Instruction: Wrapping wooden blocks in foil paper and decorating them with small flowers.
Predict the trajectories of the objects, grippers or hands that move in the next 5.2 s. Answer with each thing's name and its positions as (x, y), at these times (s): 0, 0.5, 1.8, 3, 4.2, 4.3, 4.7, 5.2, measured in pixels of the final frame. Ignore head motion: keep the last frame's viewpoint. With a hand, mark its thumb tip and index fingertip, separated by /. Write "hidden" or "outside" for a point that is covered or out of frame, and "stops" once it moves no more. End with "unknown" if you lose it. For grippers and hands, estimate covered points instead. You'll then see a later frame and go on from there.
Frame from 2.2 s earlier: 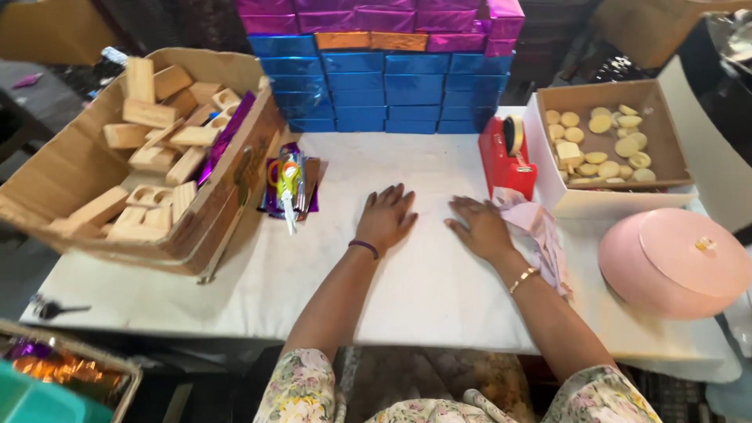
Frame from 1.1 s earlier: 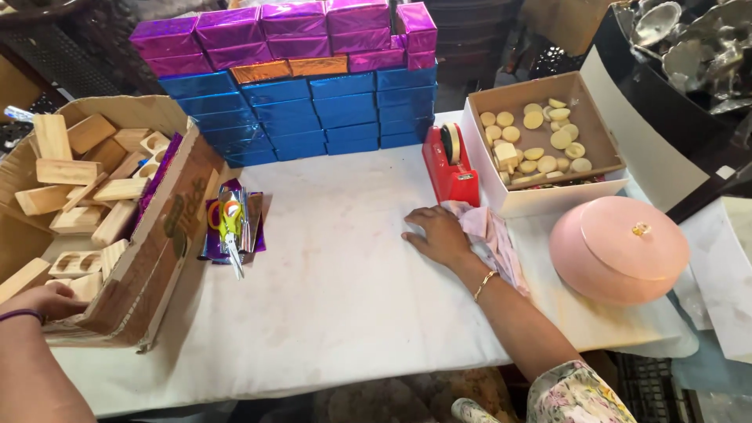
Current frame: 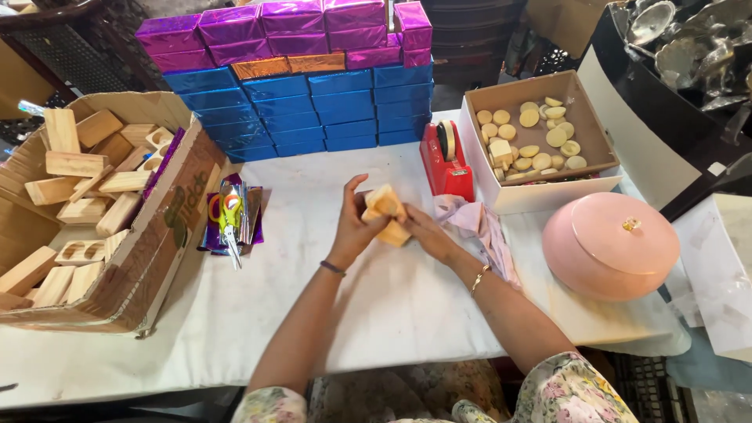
wooden block with two round holes and swivel lid: (387, 215) (392, 236) (372, 238) (380, 216) (380, 216) (380, 216) (380, 216) (368, 218)
pale pink cloth: (479, 231) (479, 231) (392, 228) (386, 206) (385, 194) (385, 195) (391, 192) (376, 192)
left hand: (390, 222)/(367, 179) (406, 237)/(405, 202) (373, 194)/(389, 187) (311, 238)/(322, 191) (336, 208)/(301, 170) (342, 203)/(304, 164) (356, 183)/(320, 153) (365, 194)/(376, 183)
right hand: (397, 223)/(386, 210) (409, 215)/(396, 215) (373, 208)/(375, 202) (388, 220)/(377, 191) (394, 205)/(384, 181) (394, 205)/(384, 180) (387, 204)/(387, 181) (379, 202)/(376, 185)

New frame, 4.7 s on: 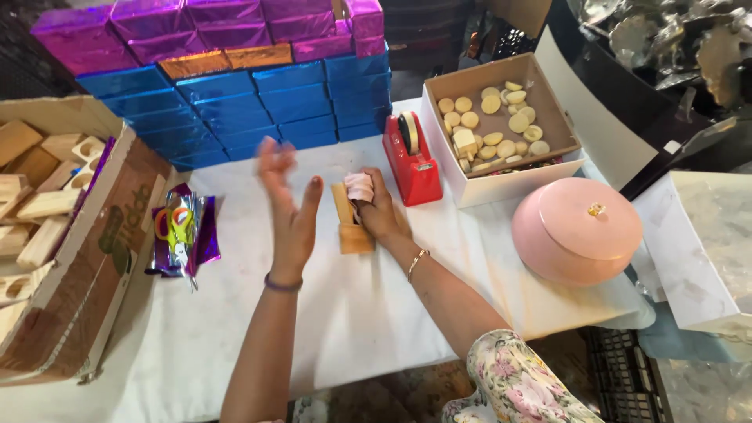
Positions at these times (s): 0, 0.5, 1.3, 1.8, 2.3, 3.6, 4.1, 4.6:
wooden block with two round holes and swivel lid: (350, 221) (333, 220) (331, 215) (314, 222) (332, 228) (333, 230) (249, 262) (249, 262)
pale pink cloth: (358, 187) (341, 188) (346, 192) (331, 205) (344, 204) (354, 205) (349, 206) (338, 211)
left hand: (316, 186)/(274, 154) (330, 193)/(342, 180) (338, 195)/(333, 177) (315, 186)/(312, 175) (350, 202)/(340, 185) (347, 192)/(344, 178) (211, 178)/(129, 195) (185, 180)/(156, 172)
right hand: (354, 200)/(354, 176) (345, 200)/(341, 182) (349, 203)/(344, 199) (337, 217)/(327, 184) (368, 195)/(374, 158) (357, 204)/(352, 196) (359, 201)/(354, 200) (346, 207)/(346, 204)

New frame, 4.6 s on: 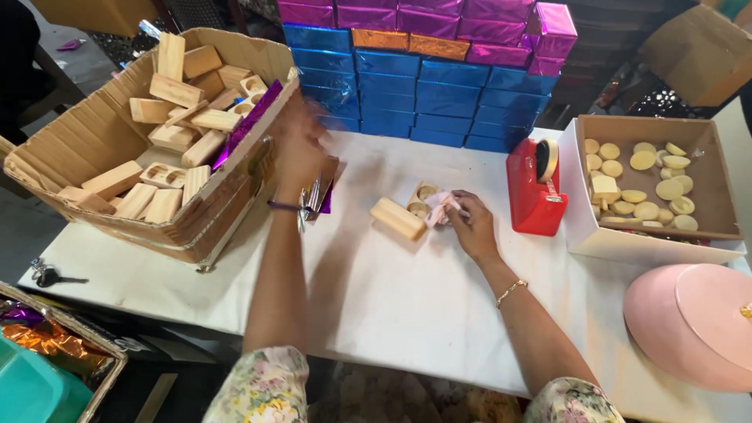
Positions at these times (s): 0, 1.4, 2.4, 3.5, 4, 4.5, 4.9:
wooden block with two round holes and swivel lid: (408, 211) (437, 222) (422, 214) (440, 176) (442, 186) (452, 188) (446, 188)
pale pink cloth: (441, 208) (451, 200) (425, 208) (450, 207) (451, 212) (452, 215) (443, 219)
left hand: (328, 137)/(306, 123) (437, 188)/(463, 192) (408, 180)/(429, 183) (422, 185)/(427, 165) (438, 189)/(438, 187) (455, 197)/(445, 198) (440, 191)/(445, 195)
right hand: (450, 207)/(450, 203) (456, 202)/(455, 181) (434, 223)/(420, 199) (438, 209)/(441, 198) (455, 214)/(455, 196) (447, 217)/(447, 207) (449, 224)/(446, 209)

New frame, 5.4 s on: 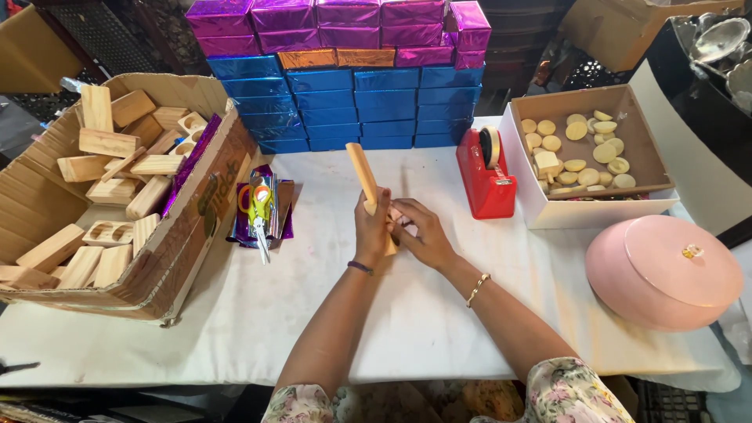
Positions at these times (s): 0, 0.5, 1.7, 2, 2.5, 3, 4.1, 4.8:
wooden block with two round holes and swivel lid: (371, 197) (391, 201) (403, 202) (362, 198) (383, 204) (360, 198) (379, 203) (390, 201)
pale pink cloth: (398, 219) (414, 217) (398, 220) (394, 220) (392, 225) (391, 229) (399, 217) (408, 222)
left hand: (387, 192)/(389, 195) (408, 200)/(405, 202) (417, 208)/(403, 196) (365, 184)/(375, 188) (405, 202)/(383, 190) (378, 190)/(383, 192) (390, 197)/(401, 204) (396, 203)/(403, 207)
right hand: (401, 224)/(393, 201) (409, 219)/(406, 207) (412, 219)/(405, 211) (404, 222)/(399, 210) (404, 229)/(397, 225) (399, 234)/(390, 223) (404, 220)/(399, 208) (400, 226)/(398, 215)

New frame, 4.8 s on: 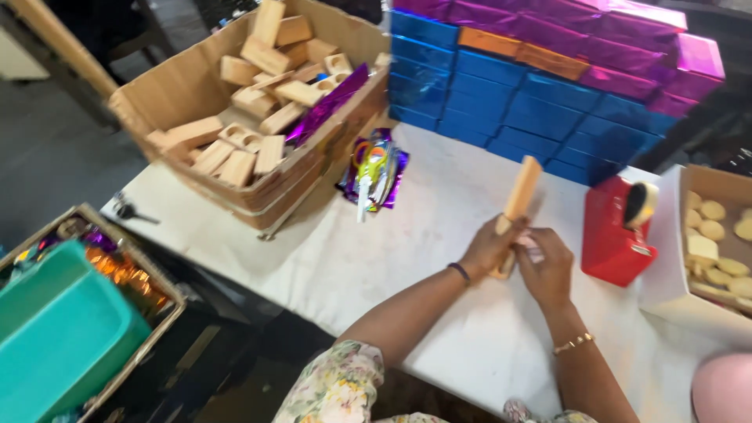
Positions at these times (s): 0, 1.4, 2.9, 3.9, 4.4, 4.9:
wooden block with two round holes and swivel lid: (513, 215) (512, 210) (508, 283) (513, 300) (507, 295) (522, 288)
pale pink cloth: (528, 243) (528, 237) (518, 248) (530, 255) (518, 256) (587, 242)
left hand: (521, 219)/(522, 226) (518, 209)/(529, 226) (533, 269)/(544, 259) (536, 283)/(555, 264) (534, 279)/(549, 264) (544, 292)/(551, 288)
right hand: (517, 243)/(520, 232) (526, 241)/(532, 231) (534, 245)/(529, 220) (541, 246)/(535, 222) (529, 250)/(524, 228) (583, 232)/(574, 225)

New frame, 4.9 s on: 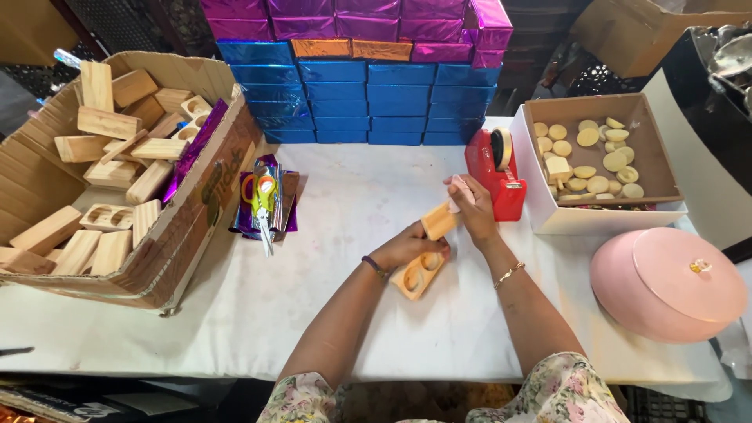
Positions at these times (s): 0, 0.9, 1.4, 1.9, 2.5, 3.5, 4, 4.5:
wooden block with two round holes and swivel lid: (427, 253) (419, 262) (420, 258) (424, 259) (417, 262) (422, 248) (417, 257) (411, 254)
pale pink cloth: (459, 192) (414, 216) (415, 213) (424, 208) (405, 221) (442, 195) (429, 212) (408, 214)
left hand: (444, 249)/(449, 242) (431, 242)/(438, 217) (431, 236)/(440, 218) (438, 239)/(445, 221) (435, 237)/(441, 211) (437, 235)/(444, 218) (438, 237)/(442, 224) (421, 229)/(427, 198)
right hand: (452, 185)/(446, 181) (419, 212)/(412, 188) (418, 212)/(411, 189) (428, 203)/(421, 183) (410, 217)/(402, 198) (439, 193)/(429, 178) (425, 209)/(413, 191) (416, 211)/(407, 193)

